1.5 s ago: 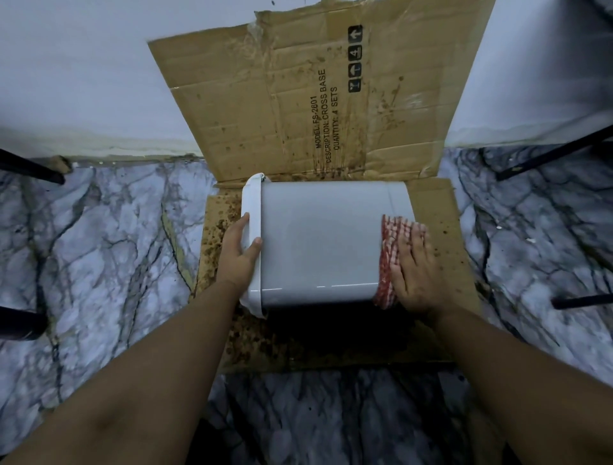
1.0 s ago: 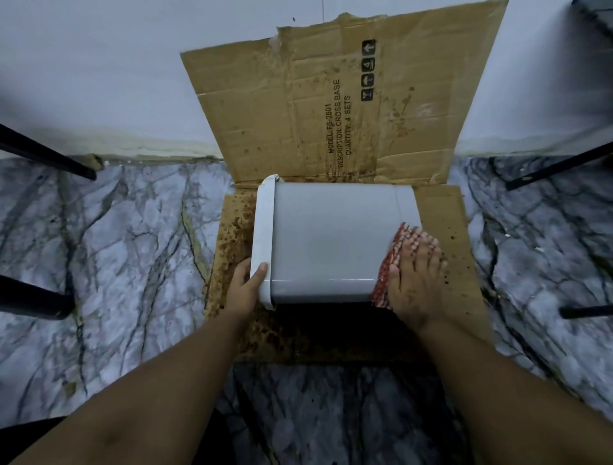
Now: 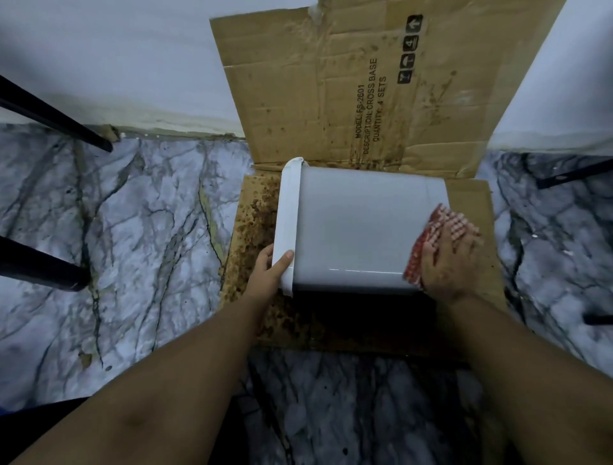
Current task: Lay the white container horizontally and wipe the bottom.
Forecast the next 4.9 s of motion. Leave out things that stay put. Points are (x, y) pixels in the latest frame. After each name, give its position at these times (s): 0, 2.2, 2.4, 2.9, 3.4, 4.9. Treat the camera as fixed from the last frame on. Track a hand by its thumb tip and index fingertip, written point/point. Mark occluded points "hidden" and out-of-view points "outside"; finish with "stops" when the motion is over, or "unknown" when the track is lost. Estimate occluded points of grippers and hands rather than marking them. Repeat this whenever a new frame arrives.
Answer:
white plastic pedal bin: (362, 230) (398, 232) (403, 231) (407, 212) (411, 204) (409, 201)
red and white checkered cloth: (439, 244) (442, 200) (421, 193) (423, 204) (427, 179) (381, 174)
left hand: (293, 250)/(280, 245) (325, 161)/(303, 203) (326, 162)/(305, 204) (335, 132)/(310, 166) (327, 147)/(312, 165) (308, 170)/(312, 163)
right hand: (431, 245)/(450, 232) (437, 185)/(423, 199) (394, 166)/(397, 204) (387, 210)/(407, 169) (405, 179)/(415, 144) (366, 175)/(375, 138)

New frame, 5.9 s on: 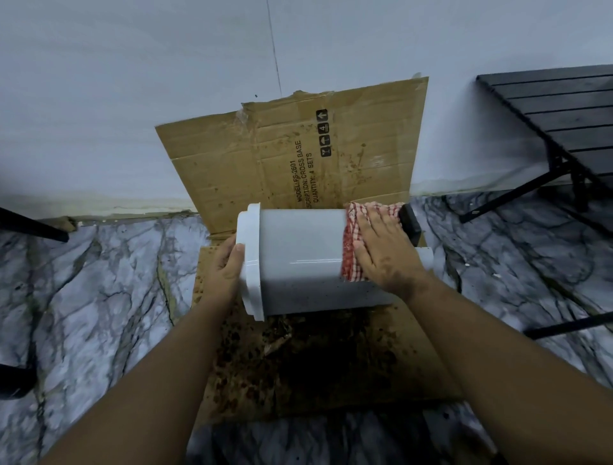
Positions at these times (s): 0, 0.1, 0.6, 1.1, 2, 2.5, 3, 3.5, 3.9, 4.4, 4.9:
white plastic pedal bin: (330, 261) (331, 260) (329, 256) (331, 260) (329, 257) (330, 252) (327, 243) (323, 235) (321, 233) (315, 235) (320, 306)
red and white checkered cloth: (369, 238) (367, 238) (285, 234) (369, 237) (321, 240) (300, 230) (318, 224) (381, 224) (387, 228) (381, 214) (384, 281)
left hand: (240, 245)/(246, 235) (240, 246)/(246, 236) (237, 242)/(246, 234) (239, 243)/(245, 235) (240, 236)/(248, 233) (240, 224)/(250, 225) (241, 199)/(247, 211) (245, 188)/(251, 200) (236, 185)/(247, 197) (247, 232)/(244, 216) (248, 272)/(236, 267)
right hand: (360, 241)/(365, 212) (355, 242)/(362, 214) (260, 247)/(263, 215) (359, 241)/(368, 212) (297, 260)/(299, 226) (270, 231)/(274, 206) (295, 243)/(299, 211) (357, 241)/(373, 211) (379, 227)/(409, 209) (372, 213)/(403, 184) (376, 269)/(404, 240)

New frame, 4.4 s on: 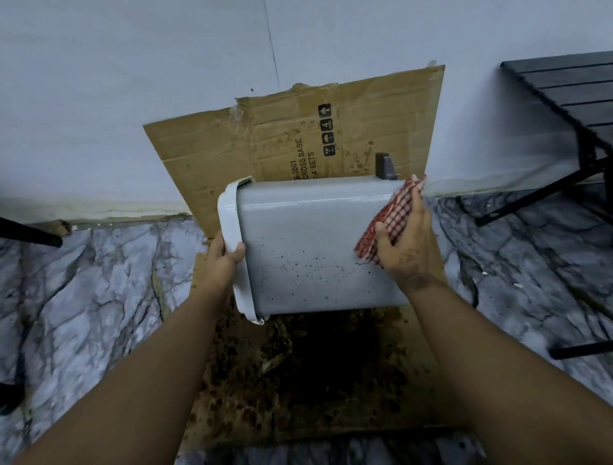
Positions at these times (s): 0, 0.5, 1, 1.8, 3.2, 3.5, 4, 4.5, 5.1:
white plastic pedal bin: (316, 246) (321, 327) (317, 339) (321, 339) (327, 339) (325, 341) (326, 341) (322, 341) (323, 345)
red and white checkered cloth: (391, 222) (394, 299) (379, 290) (344, 298) (281, 309) (291, 350) (368, 357) (344, 292) (407, 357)
left hand: (241, 242)/(237, 225) (240, 289)/(229, 282) (250, 310)/(240, 292) (241, 316)/(233, 303) (240, 318)/(236, 305) (240, 317)/(234, 304) (239, 317)/(234, 303) (239, 316)/(233, 303) (243, 319)/(239, 303)
right hand: (380, 222)/(416, 188) (384, 287)/(417, 253) (369, 295)/(389, 276) (319, 311)/(329, 275) (253, 323)/(263, 290) (264, 381)/(270, 335) (339, 380)/(349, 335) (319, 293)/(335, 264) (395, 374)/(411, 343)

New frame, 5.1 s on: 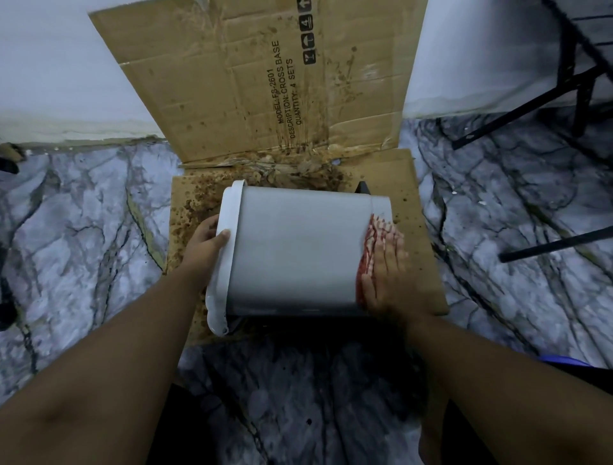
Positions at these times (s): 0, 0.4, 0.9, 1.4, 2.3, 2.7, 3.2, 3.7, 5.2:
white plastic pedal bin: (305, 253) (304, 251) (303, 238) (303, 237) (304, 236) (303, 234) (302, 234) (303, 236) (297, 233)
red and white checkered cloth: (379, 258) (377, 265) (356, 226) (300, 259) (254, 222) (225, 194) (227, 207) (238, 275) (218, 260)
left hand: (227, 230)/(222, 218) (227, 228)/(221, 217) (222, 225)/(212, 217) (223, 226)/(215, 221) (207, 242)/(209, 237) (216, 259)/(213, 243) (203, 252)/(214, 241) (191, 244)/(213, 243) (234, 324)/(228, 291)
right hand: (368, 271)/(383, 247) (363, 280)/(376, 255) (331, 237)/(343, 208) (280, 291)/(282, 254) (242, 212)/(238, 188) (207, 211)/(209, 187) (212, 230)/(209, 209) (231, 325)/(229, 291) (219, 292)/(216, 280)

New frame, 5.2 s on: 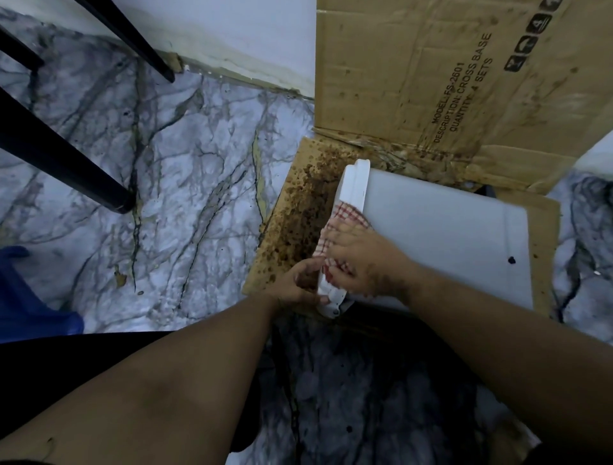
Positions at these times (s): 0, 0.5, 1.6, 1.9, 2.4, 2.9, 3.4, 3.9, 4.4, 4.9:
red and white checkered cloth: (342, 238) (353, 218) (344, 252) (359, 208) (363, 210) (353, 248) (357, 241) (354, 240) (351, 240) (331, 244)
left hand: (326, 305)/(327, 269) (330, 302)/(325, 268) (324, 303)/(327, 267) (327, 305)/(330, 260) (337, 247)/(338, 216) (323, 252)/(340, 218) (340, 232)/(340, 207) (344, 236)/(347, 211) (354, 227)/(351, 199) (332, 230)/(326, 214)
right hand: (334, 270)/(328, 255) (337, 255)/(332, 221) (330, 293)/(328, 267) (343, 222)/(339, 198) (346, 222)/(345, 200) (334, 283)/(334, 252) (364, 232)/(369, 206) (414, 255)/(421, 236) (395, 249)/(397, 223) (395, 250)/(398, 224)

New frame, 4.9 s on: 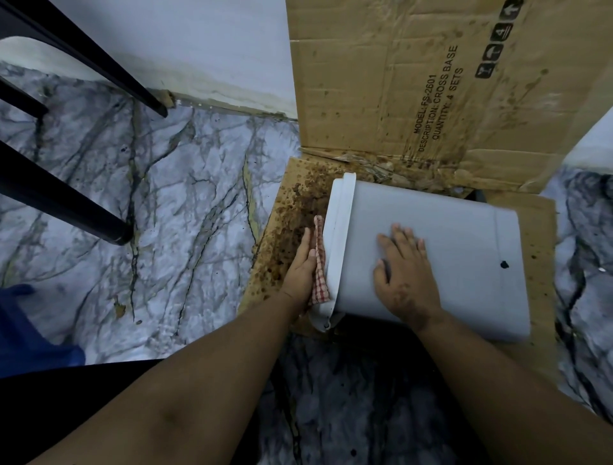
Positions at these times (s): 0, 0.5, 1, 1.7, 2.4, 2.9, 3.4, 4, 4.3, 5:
red and white checkered cloth: (319, 261) (329, 218) (331, 220) (326, 238) (333, 211) (327, 241) (343, 246) (345, 246) (350, 207) (378, 238)
left hand: (318, 247)/(312, 231) (332, 215)/(336, 189) (334, 224)/(331, 198) (334, 227)/(328, 203) (337, 212)/(333, 186) (325, 248)/(323, 221) (358, 262)/(355, 234) (352, 273)/(352, 240) (359, 228)/(358, 199) (407, 258)/(406, 224)
right hand: (381, 263)/(383, 237) (381, 263)/(383, 236) (380, 264)/(383, 237) (380, 264)/(383, 237) (380, 264)/(383, 237) (380, 267)/(383, 239) (378, 266)/(384, 238) (396, 269)/(406, 242) (398, 270)/(408, 241) (454, 281)/(462, 262)

